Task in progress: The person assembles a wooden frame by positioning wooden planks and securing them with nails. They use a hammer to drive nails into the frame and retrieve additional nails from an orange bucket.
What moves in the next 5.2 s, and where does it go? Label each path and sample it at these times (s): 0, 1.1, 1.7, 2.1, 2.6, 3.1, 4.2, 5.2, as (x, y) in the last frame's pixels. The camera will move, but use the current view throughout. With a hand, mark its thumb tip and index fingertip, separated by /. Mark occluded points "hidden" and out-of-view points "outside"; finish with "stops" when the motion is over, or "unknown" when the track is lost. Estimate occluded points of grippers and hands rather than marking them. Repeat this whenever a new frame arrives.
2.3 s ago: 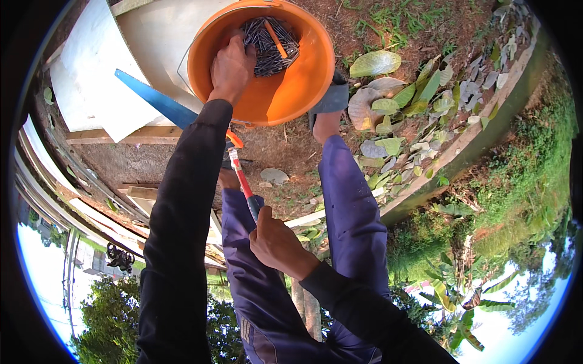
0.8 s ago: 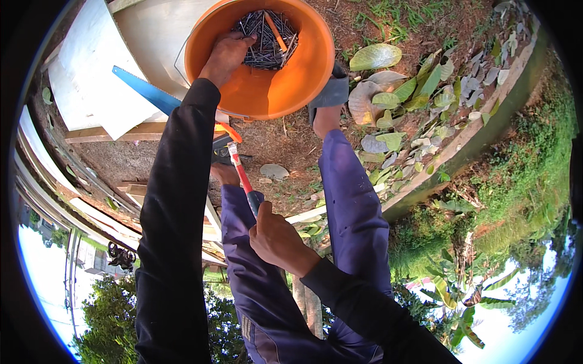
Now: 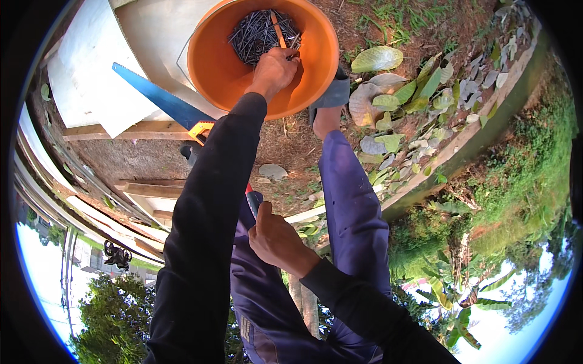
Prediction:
claw hammer with red and blue handle: (251, 193) (252, 194) (254, 198) (255, 197) (260, 203) (255, 198) (260, 202) (252, 190)
left hand: (295, 57)/(291, 53) (284, 53)/(290, 59) (290, 52)/(281, 30) (297, 67)/(275, 41) (297, 64)/(275, 41) (280, 56)/(247, 44) (309, 66)/(298, 37) (273, 43)/(266, 44)
right hand: (256, 231)/(267, 232) (257, 231)/(267, 233) (252, 227)/(265, 217) (253, 227)/(264, 216) (260, 230)/(268, 227) (256, 228)/(267, 208) (259, 229)/(267, 224) (254, 227)/(266, 210)

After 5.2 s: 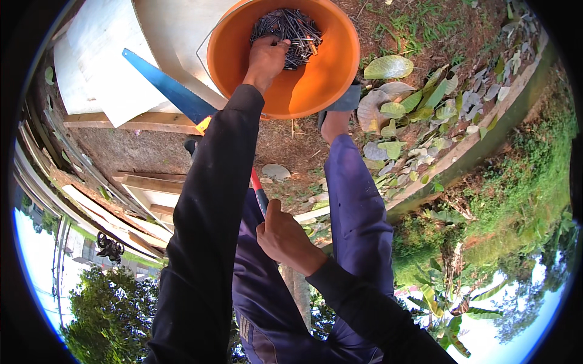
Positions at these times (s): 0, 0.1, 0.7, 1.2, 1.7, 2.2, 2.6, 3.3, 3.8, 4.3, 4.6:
claw hammer with red and blue handle: (259, 189) (260, 189) (257, 188) (257, 188) (258, 190) (257, 191) (258, 189) (265, 205) (267, 204) (264, 205) (260, 191)
handful of steel nails: hidden hidden (278, 23) (274, 33) (308, 42) (282, 45) hidden hidden hidden hidden hidden
left hand: (288, 43)/(280, 44) (291, 44)/(285, 45) (279, 27)/(278, 24) (282, 34)/(279, 26) (310, 42)/(307, 36) (297, 42)/(292, 47) (286, 43)/(276, 39) (306, 53)/(300, 46) (284, 48)/(284, 44) (273, 52)/(273, 50) (276, 51)/(275, 49)
right hand: (259, 227)/(272, 210) (259, 226)/(273, 211) (258, 227)/(271, 216) (263, 230)/(272, 230) (259, 227)/(272, 216) (260, 227)/(270, 226) (262, 228)/(273, 216) (263, 228)/(275, 224) (262, 226)/(273, 212) (262, 226)/(272, 223) (262, 225)/(273, 215)

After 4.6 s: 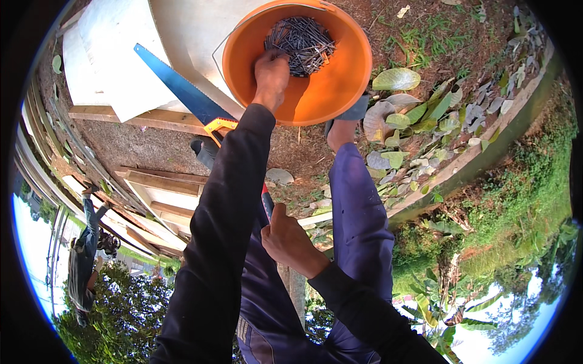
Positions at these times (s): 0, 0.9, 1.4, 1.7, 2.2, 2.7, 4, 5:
left hand: (288, 57)/(287, 55) (299, 60)/(278, 54) (275, 57)/(285, 41) (283, 49)/(285, 44) (281, 69)/(292, 54) (286, 41)/(284, 40) (283, 76)/(276, 78) (275, 56)/(277, 51)
right hand: (266, 228)/(278, 219) (267, 228)/(278, 213) (263, 231)/(276, 224) (261, 231)/(275, 226) (265, 232)/(275, 230) (263, 231)/(273, 230) (260, 226)/(275, 211) (260, 229)/(274, 221)

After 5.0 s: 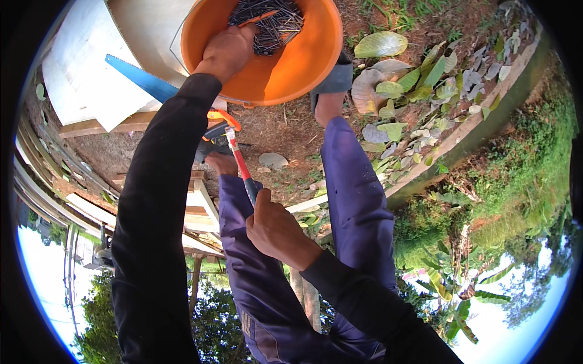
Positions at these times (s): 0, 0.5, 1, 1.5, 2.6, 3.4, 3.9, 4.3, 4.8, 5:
claw hammer with red and blue handle: (247, 178) (248, 178) (248, 179) (248, 175) (247, 174) (252, 180) (332, 170) (389, 177) (289, 193) outside
left hand: (247, 37)/(249, 32) (274, 51)/(294, 34) (276, 32)/(289, 8) (247, 38)/(265, 22) (270, 63)/(260, 38) (289, 61)/(282, 60) (259, 148)/(255, 151) (263, 158)/(264, 160) (182, 225)/(188, 218) (165, 236)/(171, 234)
right hand: (250, 218)/(264, 208) (250, 219)/(264, 203) (251, 220)/(265, 209) (253, 219)/(263, 217) (250, 218)/(262, 208) (256, 210)/(267, 202) (327, 204)/(331, 196) (369, 202)/(371, 199) (309, 251)/(344, 223) (481, 138)/(501, 92)

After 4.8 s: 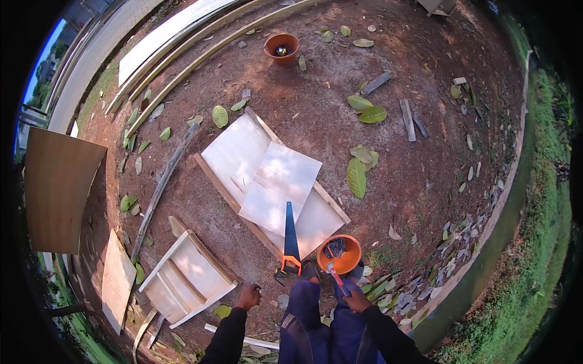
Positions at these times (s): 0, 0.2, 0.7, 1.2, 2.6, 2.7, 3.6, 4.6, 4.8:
claw hammer with red and blue handle: (341, 285) (378, 254) (396, 179) (402, 103) (350, 33) (350, 32) (345, 37) (329, 49) (327, 50)
black and yellow tape measure: (281, 51) (281, 51) (281, 51) (281, 51) (280, 49) (281, 50) (290, 46) (307, 62) (303, 64)
left hand: (256, 288)/(259, 288) (250, 285)/(254, 287) (298, 246)/(301, 249) (341, 83)/(344, 87) (351, 26)/(353, 24) (350, 26)/(353, 24) (346, 32)/(349, 30) (330, 45)/(333, 43) (328, 44)/(332, 43)
right hand: (341, 298)/(347, 299) (378, 275)/(385, 272) (428, 256)/(428, 255) (410, 116)/(414, 123) (286, 46)/(280, 47) (286, 48)/(280, 49) (295, 47)/(287, 47) (315, 62)/(308, 59) (321, 57)/(327, 59)

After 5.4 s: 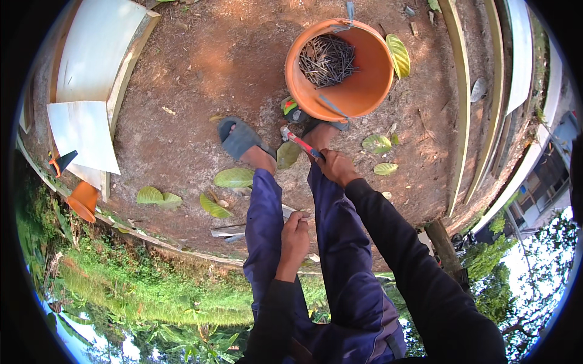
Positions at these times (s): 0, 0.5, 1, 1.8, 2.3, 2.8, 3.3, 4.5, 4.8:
claw hammer with red and blue handle: (312, 152) (317, 138) stops
handful of steel nails: (303, 219) (310, 209) (311, 203) (301, 202) (301, 196) (300, 199) (294, 203) (309, 209) (307, 209)
few steel nails: hidden hidden hidden (321, 126) (305, 190) hidden hidden hidden hidden
left hand: (304, 220)/(308, 217) (307, 210)/(314, 206) (312, 202)/(319, 199) (294, 188)/(303, 184) (291, 182)/(305, 181) (292, 182)/(302, 181) (288, 183)/(296, 188) (303, 188)/(311, 195) (305, 188)/(313, 195)
right hand: (315, 158)/(322, 153) (311, 66)/(312, 62) (320, 70)/(318, 62) (321, 122)/(317, 122) (309, 198)/(309, 189) (313, 210)/(309, 201) (316, 163)/(323, 157) (336, 65)/(345, 69) (339, 63)/(344, 61)

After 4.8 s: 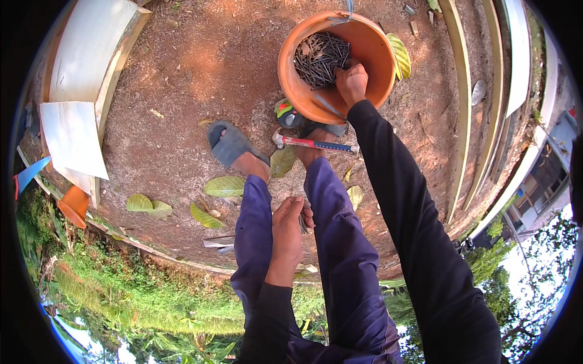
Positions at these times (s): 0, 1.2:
right hand: (335, 65)/(340, 63) (327, 52)/(333, 51)

